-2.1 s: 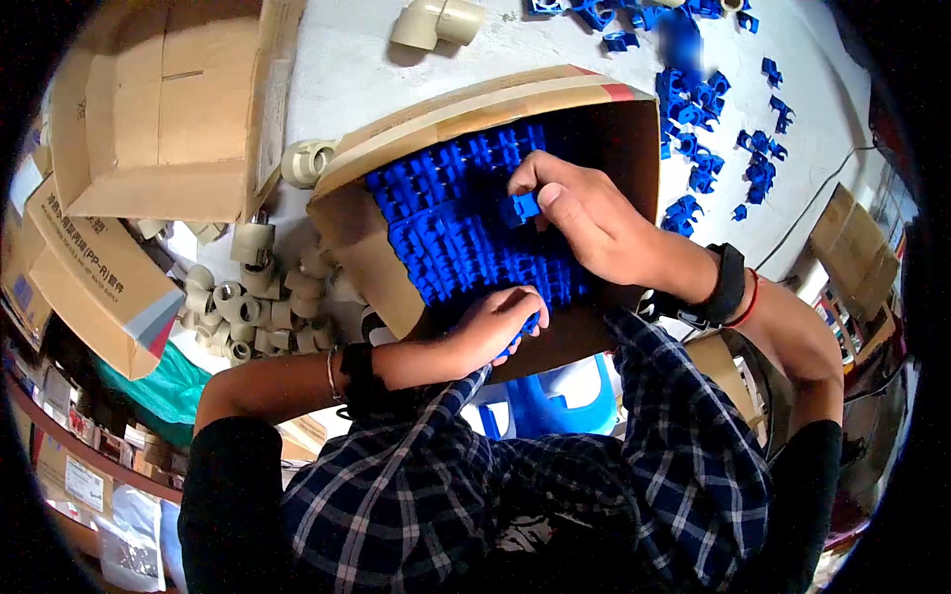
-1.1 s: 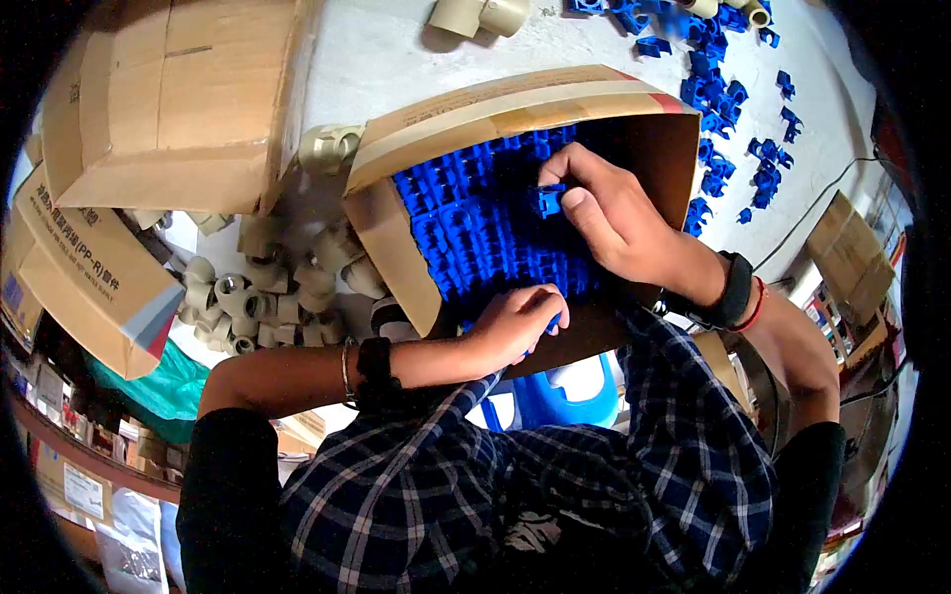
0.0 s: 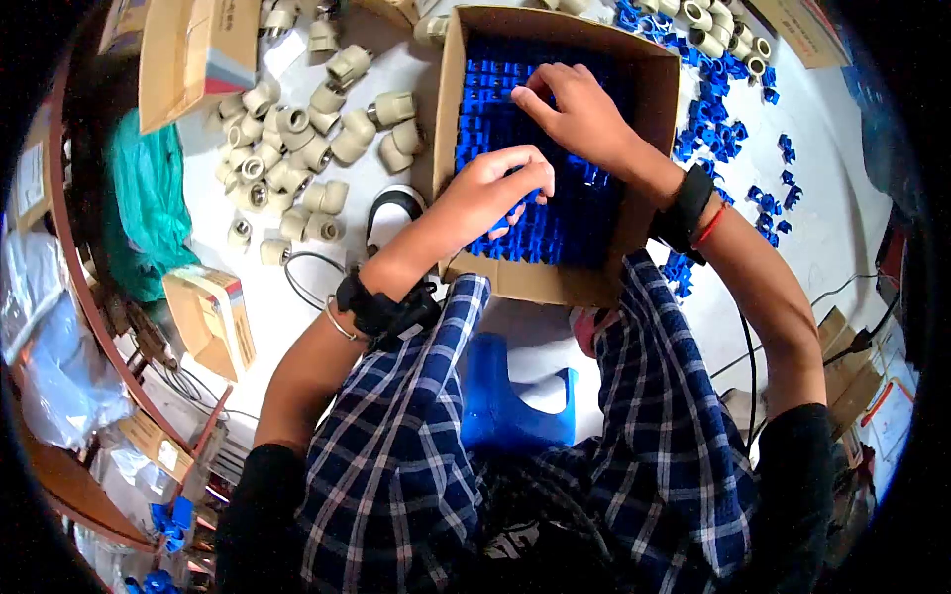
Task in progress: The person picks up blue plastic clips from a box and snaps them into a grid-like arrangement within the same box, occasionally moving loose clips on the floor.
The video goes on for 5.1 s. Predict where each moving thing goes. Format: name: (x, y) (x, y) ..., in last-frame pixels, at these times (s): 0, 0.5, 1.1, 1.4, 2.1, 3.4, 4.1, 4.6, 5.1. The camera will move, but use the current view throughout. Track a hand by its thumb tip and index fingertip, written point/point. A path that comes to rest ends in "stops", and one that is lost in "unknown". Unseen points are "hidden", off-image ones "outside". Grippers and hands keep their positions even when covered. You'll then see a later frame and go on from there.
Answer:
handful of blue plastic clips: (516, 211) (473, 214) (487, 204) (518, 203) (500, 180) (505, 170) (493, 180) (501, 175) (503, 174)
blue plastic clip: hidden hidden hidden hidden (498, 147) (512, 141) (519, 125) (557, 105) (565, 91)
left hand: (549, 168)/(547, 191) (499, 173)/(502, 195) (515, 158)/(524, 181) (527, 150)/(544, 177) (478, 120)/(509, 132) (489, 124)/(509, 140) (474, 114)/(507, 138) (497, 125)/(515, 142) (500, 126)/(513, 145)
right hand: (522, 87)/(542, 86) (484, 66)/(521, 72) (482, 76)/(483, 73) (490, 74)/(493, 62) (499, 143)/(484, 123) (514, 139)/(507, 121) (522, 127)/(515, 110) (562, 94)/(539, 99) (565, 76)/(554, 89)

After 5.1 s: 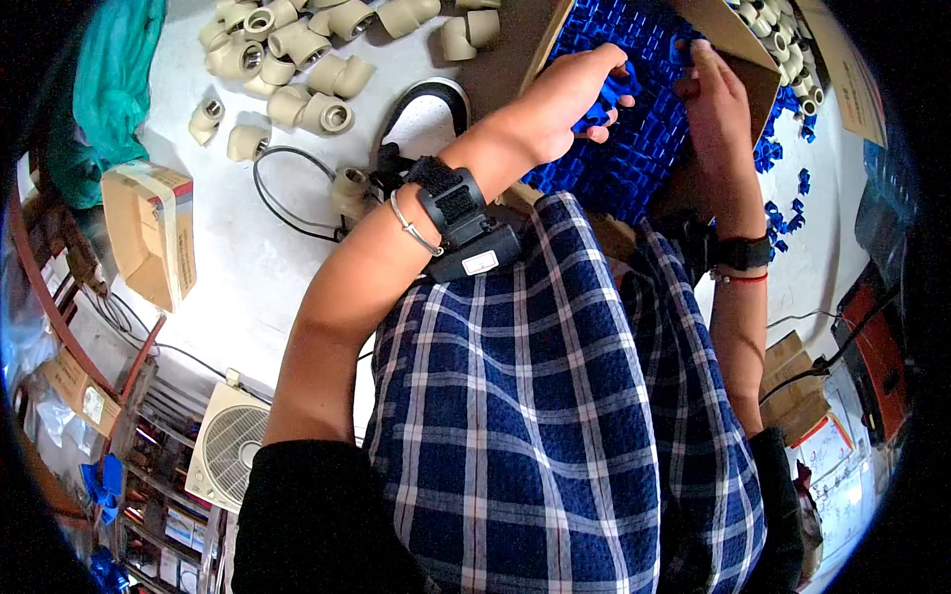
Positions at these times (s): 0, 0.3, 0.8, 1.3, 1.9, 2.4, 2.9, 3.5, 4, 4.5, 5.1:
blue plastic clip: (687, 50) (658, 19) hidden hidden hidden hidden hidden hidden hidden hidden hidden
blue plastic clip: hidden hidden hidden hidden hidden (616, 69) (644, 51) (638, 30) stops
left hand: (626, 51)/(627, 76) (628, 54)/(626, 80) (627, 56)/(626, 79) (625, 55)/(625, 78) (626, 55)/(626, 78) (614, 43)/(621, 67) (605, 43)/(622, 71) stops
right hand: (697, 38)/(673, 43) (658, 12)/(665, 8) (617, 23)/(621, 10) (614, 21)/(614, 7) (609, 17)/(606, 2) (622, 53)/(613, 44) (651, 50)/(644, 38) (642, 27)/(637, 13) (636, 32)/(638, 18) stops

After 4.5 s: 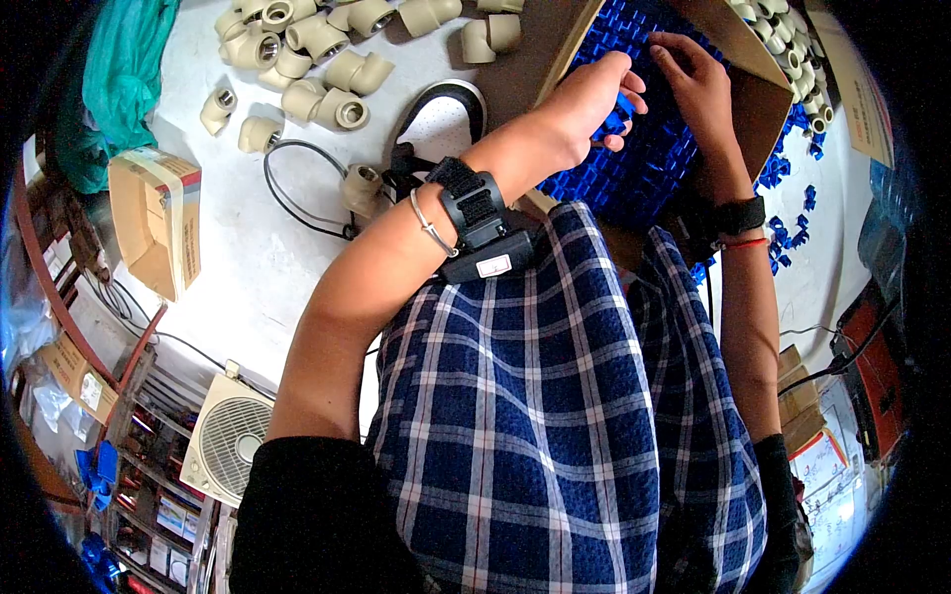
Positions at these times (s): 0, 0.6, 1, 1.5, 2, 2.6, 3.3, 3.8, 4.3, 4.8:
blue plastic clip: hidden hidden hidden hidden (636, 78) (696, 61) (691, 50) (667, 53) (654, 42) hidden
right hand: (655, 44)/(654, 32) (653, 44)/(650, 31) (646, 39)/(640, 23) (650, 44)/(653, 21) (659, 75)/(654, 76) (716, 50)/(695, 41) (696, 41)/(685, 34) (671, 50)/(663, 39) (654, 43)/(651, 26) (642, 38)/(640, 24)

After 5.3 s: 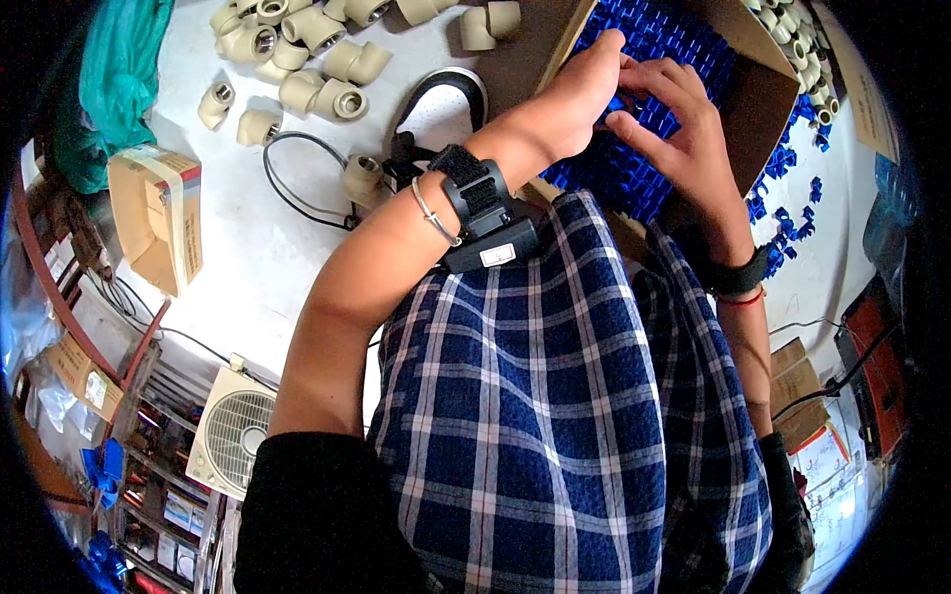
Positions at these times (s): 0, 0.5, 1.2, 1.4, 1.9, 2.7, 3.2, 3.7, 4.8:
blue plastic clip: (615, 107) (727, 67) (739, 69) (738, 65) (734, 63) (694, 61) (688, 59) hidden hidden
small bunch of blue plastic clips: hidden hidden hidden hidden hidden hidden hidden (782, 141) (759, 129)
left hand: (623, 32)/(647, 69) (628, 42)/(643, 75) (637, 60)/(645, 88) (698, 86)/(691, 106) (687, 71)/(702, 46) (683, 54)/(686, 45) (682, 46)/(684, 41) (690, 10)/(711, 10) (698, 40)/(704, 39)
right hand: (621, 113)/(623, 82) (731, 60)/(730, 48) (726, 69)/(723, 41) (727, 60)/(731, 48) (732, 52)/(732, 53) (704, 66)/(697, 53) (700, 63)/(695, 53) (817, 160)/(832, 163) (729, 126)/(773, 105)

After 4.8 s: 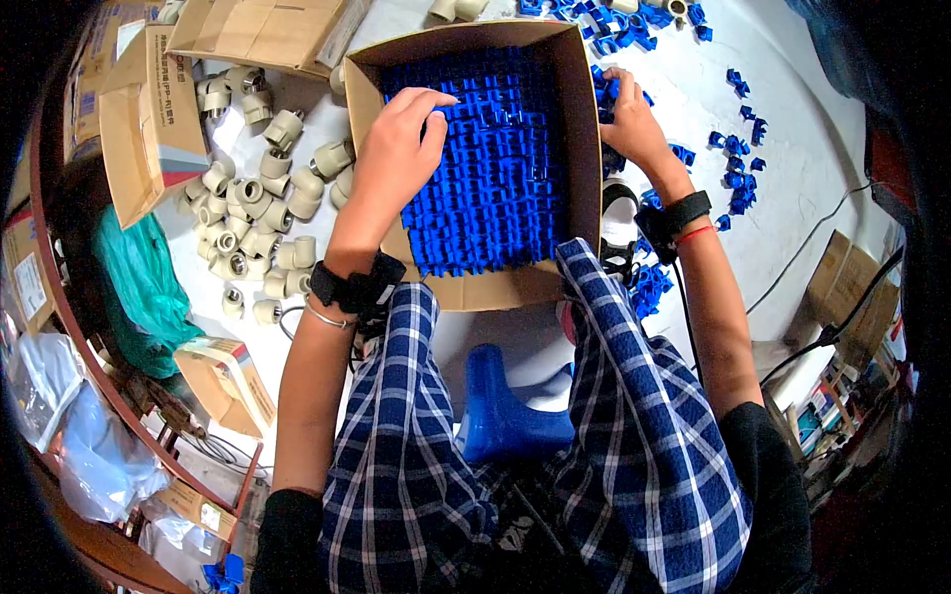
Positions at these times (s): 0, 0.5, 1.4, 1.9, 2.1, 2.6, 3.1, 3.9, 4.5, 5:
left hand: (439, 109)/(451, 97) (439, 106)/(451, 97) (444, 119)/(460, 97) (480, 151)/(503, 111) (480, 153)/(504, 113) (487, 165)/(505, 121) (486, 163)/(507, 120) (482, 167)/(489, 136) (485, 149)/(488, 129) (487, 137)/(489, 117)
right hand: (582, 113)/(603, 56) (581, 113)/(591, 61) (586, 107)/(594, 69) (589, 108)/(597, 76) stops

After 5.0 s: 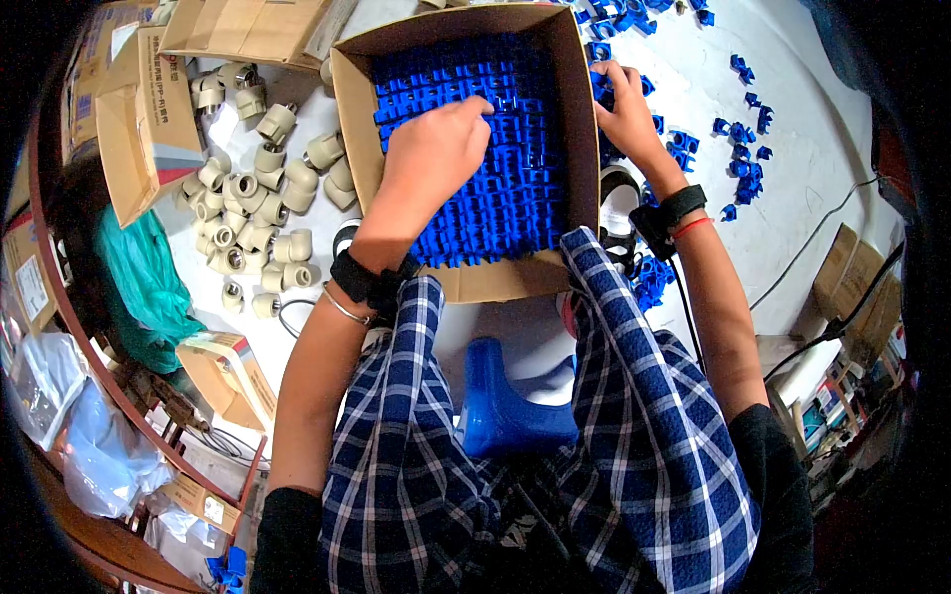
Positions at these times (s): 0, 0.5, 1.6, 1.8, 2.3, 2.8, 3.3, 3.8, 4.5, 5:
left hand: (478, 124)/(481, 103) (493, 112)/(504, 86) (521, 132)/(548, 122) (522, 137)/(548, 127) (522, 150)/(545, 140) (535, 150)/(558, 143) (538, 176)/(547, 176) (543, 185)/(542, 183) (499, 128)/(513, 112) (513, 129)/(521, 112)

